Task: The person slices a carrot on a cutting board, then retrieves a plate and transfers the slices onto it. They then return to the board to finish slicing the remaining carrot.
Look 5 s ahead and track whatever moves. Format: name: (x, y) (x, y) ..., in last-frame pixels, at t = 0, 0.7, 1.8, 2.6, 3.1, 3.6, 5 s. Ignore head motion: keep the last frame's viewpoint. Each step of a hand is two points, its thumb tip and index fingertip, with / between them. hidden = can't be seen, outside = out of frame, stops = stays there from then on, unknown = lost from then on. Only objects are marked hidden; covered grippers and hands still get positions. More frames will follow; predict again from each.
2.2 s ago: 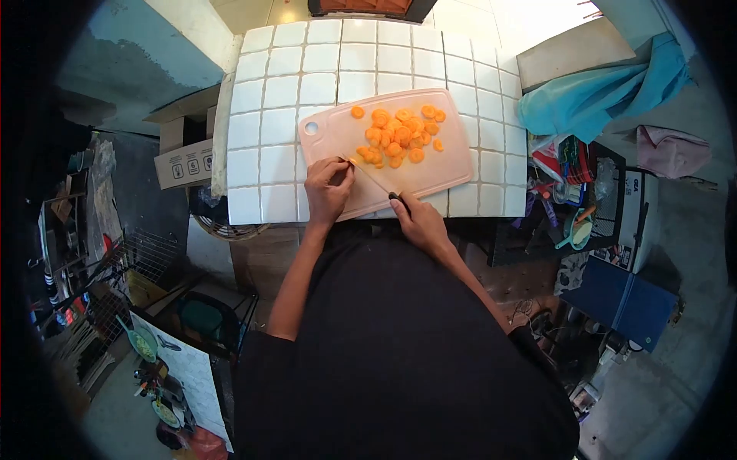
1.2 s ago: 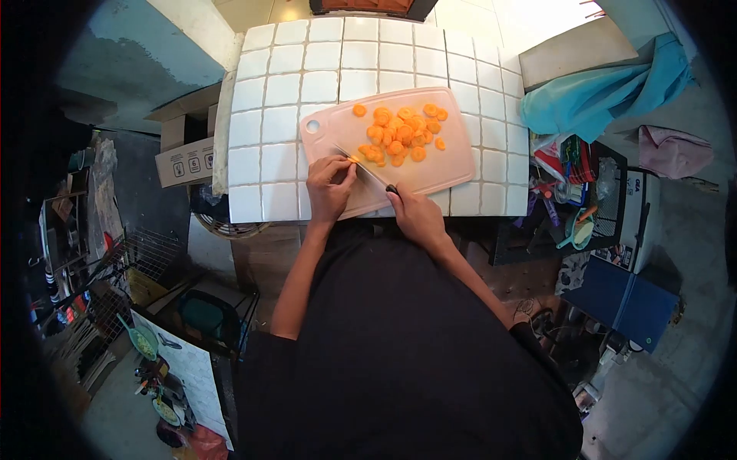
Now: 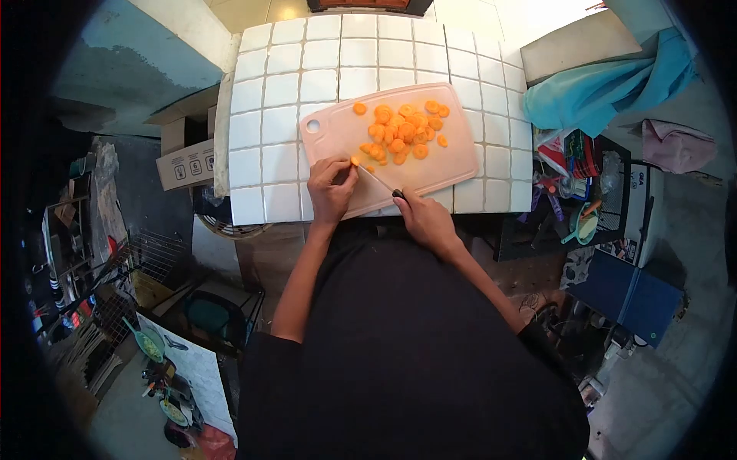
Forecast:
right hand: (396, 199)/(406, 202) (401, 205)/(411, 205) (397, 197)/(394, 216) (387, 199)/(397, 209) (388, 198)/(400, 207) (399, 206)/(405, 211) (394, 204)/(404, 212)

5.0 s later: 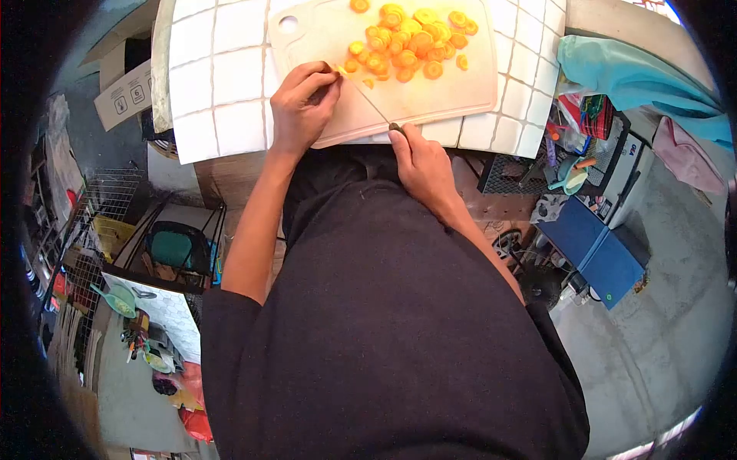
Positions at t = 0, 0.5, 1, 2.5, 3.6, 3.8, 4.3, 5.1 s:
black-handled kitchen knife: (382, 116) (376, 111) (381, 115) (378, 114) (373, 107) (371, 106) (372, 103) (376, 112)
left hand: (337, 79)/(335, 74) (335, 79)/(334, 73) (336, 81)/(333, 75) (325, 73)/(321, 68) (329, 80)/(325, 73) stops
right hand: (392, 134)/(402, 142) (385, 128)/(398, 136) (392, 134)/(403, 140) (400, 126)/(399, 142) (381, 127)/(395, 133) (380, 125)/(396, 132) (381, 121)/(398, 130) (386, 129)/(399, 136)

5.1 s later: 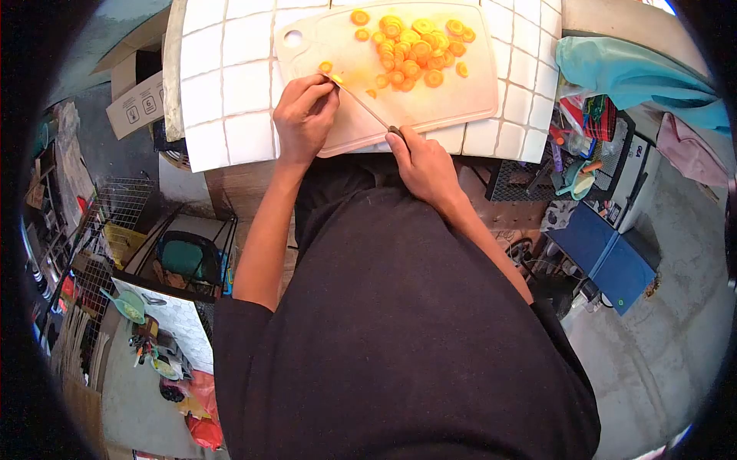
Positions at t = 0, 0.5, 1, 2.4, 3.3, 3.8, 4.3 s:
black-handled kitchen knife: (380, 121) (378, 109) (385, 112) (384, 113) (372, 113) (360, 126) (359, 127)
small carrot piece: (335, 80) (340, 89) (340, 81) (343, 83) (352, 72) stops
left hand: (333, 90)/(330, 83) (338, 98)/(338, 92) (337, 92)/(334, 84) (341, 91)/(341, 82) (348, 74)/(350, 63) (349, 76)/(349, 69) (347, 77)/(349, 70)
right hand: (390, 137)/(404, 144) (388, 119)/(400, 131) (396, 127)/(407, 138) (396, 131)/(399, 144) (373, 130)/(369, 137) (360, 144)/(358, 149) (357, 144)/(361, 154)

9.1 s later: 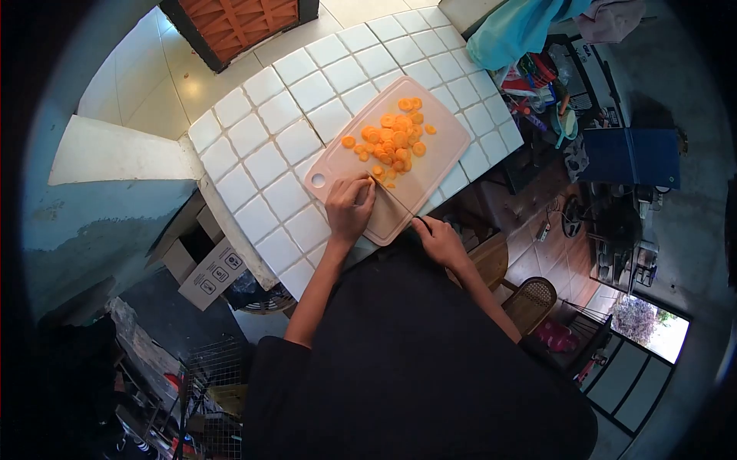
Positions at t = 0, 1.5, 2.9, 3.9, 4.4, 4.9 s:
black-handled kitchen knife: (408, 210) (398, 211) (398, 209) (408, 195) (394, 203) (400, 210)
left hand: (371, 187)/(368, 182) (370, 182)/(367, 177) (369, 183)/(368, 177) (372, 171)/(367, 161) (341, 191)/(339, 187) (378, 192)/(381, 185)
right hand: (414, 220)/(421, 231) (405, 220)/(404, 227) (403, 219)/(408, 228) (416, 212)/(415, 234) (407, 225)/(412, 221) (411, 226)/(419, 220)

